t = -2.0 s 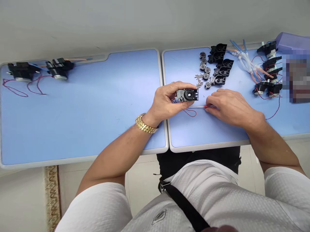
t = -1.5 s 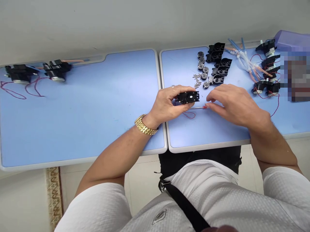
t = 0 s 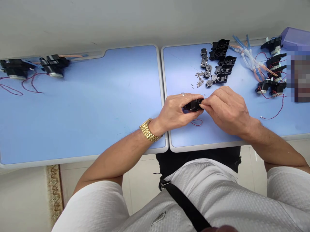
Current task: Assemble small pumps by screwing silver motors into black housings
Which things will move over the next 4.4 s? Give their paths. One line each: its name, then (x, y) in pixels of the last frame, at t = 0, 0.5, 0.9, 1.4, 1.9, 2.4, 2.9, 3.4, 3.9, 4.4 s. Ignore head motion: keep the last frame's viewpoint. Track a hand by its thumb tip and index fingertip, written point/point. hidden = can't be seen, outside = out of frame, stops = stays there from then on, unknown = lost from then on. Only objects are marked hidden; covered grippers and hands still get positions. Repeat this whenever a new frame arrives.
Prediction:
black pump housing with silver motor and red wire: (193, 105) (193, 105) (196, 104) (197, 102) (198, 102) (199, 102) (198, 103) (199, 108) (199, 101) (199, 97)
left hand: (202, 110)/(204, 101) (201, 111)/(205, 100) (204, 111)/(205, 99) (205, 112)/(203, 94) (202, 106)/(203, 96) (201, 109)/(204, 96) (204, 116)/(206, 95) (204, 116)/(206, 106) (205, 110)/(203, 99) (203, 105)/(207, 94)
right hand: (202, 104)/(205, 111) (203, 105)/(203, 109) (210, 101)/(204, 99) (201, 111)/(198, 98) (202, 112)/(200, 96) (203, 114)/(198, 96) (204, 112)/(199, 97) outside/(278, 47) (250, 52)/(250, 50) (254, 58)/(253, 55)

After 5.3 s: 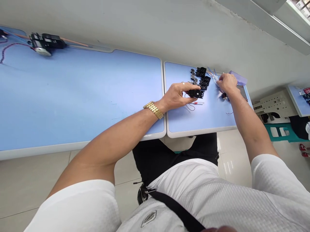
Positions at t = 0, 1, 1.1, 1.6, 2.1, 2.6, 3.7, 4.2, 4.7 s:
black pump housing with silver motor and red wire: (194, 93) (194, 94) (194, 95) (195, 95) (192, 89) (187, 84) (185, 80) (186, 77) (189, 83)
clear tube with blue and orange ends: hidden (222, 75) (221, 78) (219, 86) (210, 101) (209, 106) stops
small round black and silver roller: (196, 88) (196, 88) (196, 88) (196, 88) (196, 88) (196, 88) (196, 88) (181, 96) (214, 97)
left hand: (196, 100)/(201, 90) (194, 100)/(198, 92) (195, 100)/(198, 93) (196, 102)/(198, 93) (194, 96)/(194, 88) (192, 90)/(190, 82) (191, 86)/(188, 79) (190, 85)/(186, 78) (191, 89)/(190, 83)
right hand: (218, 81)/(218, 81) (226, 81)/(227, 82) (225, 84)/(226, 85) (223, 94)/(224, 95) (209, 106)/(212, 110) (212, 99)/(213, 102) (199, 93)/(195, 92) (183, 99)/(177, 97) (212, 99)/(212, 96)

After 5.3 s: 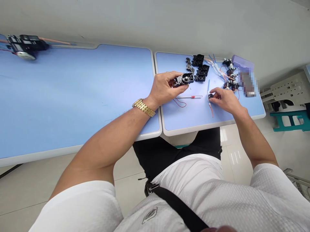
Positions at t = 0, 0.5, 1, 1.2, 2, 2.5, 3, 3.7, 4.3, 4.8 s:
black pump housing with silver motor and red wire: (184, 79) (184, 80) (185, 82) (186, 86) (191, 104) (190, 108) (189, 112) stops
left hand: (187, 86)/(186, 80) (186, 88)/(188, 81) (187, 89)/(188, 83) (188, 92)/(190, 86) (191, 106)/(193, 101) (188, 113)/(194, 103) (202, 99)/(207, 94) (205, 100)/(208, 97) (205, 99)/(207, 97) (208, 100)/(207, 99)
right hand: (210, 99)/(209, 95) (206, 106)/(206, 86) (208, 104)/(210, 87) (215, 98)/(219, 97) (211, 108)/(217, 108) (211, 107)/(214, 108) (214, 99)/(208, 93) (212, 99)/(208, 96) (213, 99)/(209, 97) (217, 98)/(208, 97)

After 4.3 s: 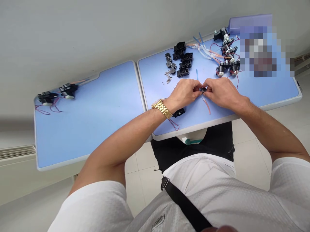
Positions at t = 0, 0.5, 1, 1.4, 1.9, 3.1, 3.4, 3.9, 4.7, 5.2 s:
clear tube with blue and orange ends: (201, 93) (200, 94) (202, 96) (201, 94) (203, 93) (166, 88) (166, 89) (162, 86) (161, 86) (159, 82)
small round black and silver roller: (203, 90) (202, 91) (202, 91) (203, 91) (200, 91) (165, 79) (164, 78) (159, 78) (159, 84) (157, 79)
left hand: (198, 93)/(202, 90) (200, 94)/(201, 93) (200, 94)/(201, 93) (200, 94)/(201, 93) (198, 94)/(199, 92) (170, 84)/(170, 80) (170, 84)/(171, 79) (164, 83)/(168, 87) (163, 80)/(167, 84) (161, 82)/(166, 82)
right hand: (207, 92)/(203, 89) (211, 89)/(202, 89) (207, 86)/(210, 85) (204, 98)/(206, 90) (210, 91)/(209, 91) (165, 83)/(169, 82) (163, 81)/(169, 81) (161, 81)/(167, 79) (160, 94)/(167, 85) (156, 86)/(167, 81)

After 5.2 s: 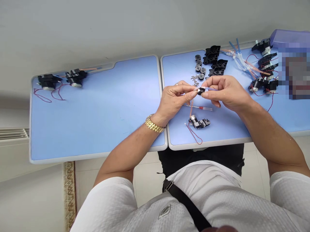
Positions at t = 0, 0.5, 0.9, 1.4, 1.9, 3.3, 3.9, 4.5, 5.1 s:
clear tube with blue and orange ends: (196, 92) (197, 93) (198, 94) (197, 95) (197, 96) (193, 90) (197, 90) (197, 86) (199, 90)
small round black and silver roller: (201, 92) (200, 92) (200, 92) (200, 93) (200, 96) (194, 85) (195, 86) (193, 82) (196, 87)
left hand: (201, 94)/(200, 91) (201, 91)/(200, 91) (203, 93)/(200, 97) (202, 92)/(201, 98) (204, 94)/(203, 101) (197, 84)/(195, 84) (196, 84)/(194, 85) (193, 82)/(192, 82) (199, 87)/(196, 88)
right hand: (195, 97)/(202, 91) (195, 95)/(204, 94) (194, 93)/(205, 95) (194, 94)/(206, 96) (193, 98)/(205, 99) (202, 91)/(192, 84) (192, 100)/(198, 93) (193, 97)/(190, 84) (199, 100)/(193, 96)

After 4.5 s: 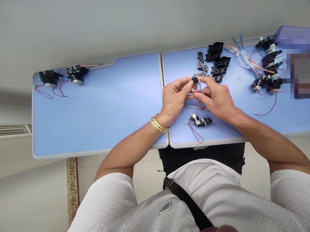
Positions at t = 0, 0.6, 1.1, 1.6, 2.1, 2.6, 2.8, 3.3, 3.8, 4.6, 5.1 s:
clear tube with blue and orange ends: (199, 84) (201, 88) (202, 97) (202, 98) (203, 93) (201, 90) (201, 85) (200, 85) (201, 86) (197, 88) (198, 90)
small round black and silver roller: (195, 80) (198, 85) (199, 94) (199, 94) (199, 96) (197, 91) (196, 88) (196, 87) (197, 89) (199, 92) (201, 95)
left hand: (195, 80)/(194, 79) (201, 84)/(197, 86) (205, 92)/(197, 96) (205, 95)/(197, 95) (205, 96)/(196, 97) (202, 91)/(194, 91) (201, 90)/(194, 89) (199, 86)/(192, 88) (203, 87)/(193, 90) (206, 94)/(195, 93) (208, 96)/(197, 96)
right hand: (194, 95)/(192, 82) (201, 99)/(195, 94) (204, 103)/(210, 108) (207, 103)/(205, 105) (207, 104)/(210, 103) (205, 93)/(211, 99) (205, 87)/(206, 94) (203, 83)/(198, 83) (200, 85)/(207, 90) (200, 96)/(203, 97) (200, 89)/(197, 91)

